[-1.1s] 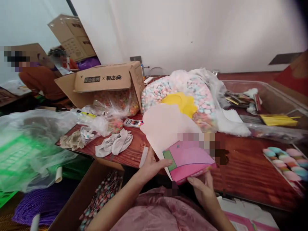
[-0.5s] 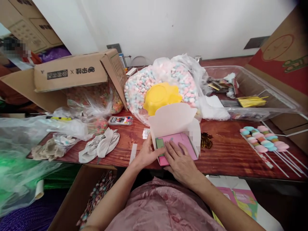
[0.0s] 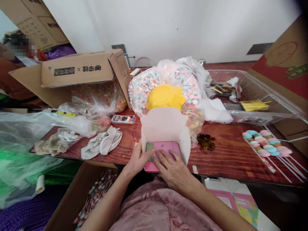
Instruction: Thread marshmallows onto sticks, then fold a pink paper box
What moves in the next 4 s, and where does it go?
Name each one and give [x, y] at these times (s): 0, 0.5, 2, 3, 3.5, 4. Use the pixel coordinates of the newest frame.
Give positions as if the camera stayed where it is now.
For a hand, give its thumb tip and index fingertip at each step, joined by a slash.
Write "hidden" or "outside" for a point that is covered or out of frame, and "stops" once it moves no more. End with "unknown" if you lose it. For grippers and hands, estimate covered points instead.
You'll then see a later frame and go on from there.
pink paper box with white flaps: [164, 142] [167, 132] [169, 135] outside [286, 112] [246, 80]
left hand: [154, 147]/[152, 137] [148, 158]/[137, 141] [166, 153]/[145, 131] unknown
right hand: [159, 170]/[153, 158] [160, 161]/[156, 145] [184, 149]/[190, 133] outside [296, 131]/outside [246, 97]/[255, 96]

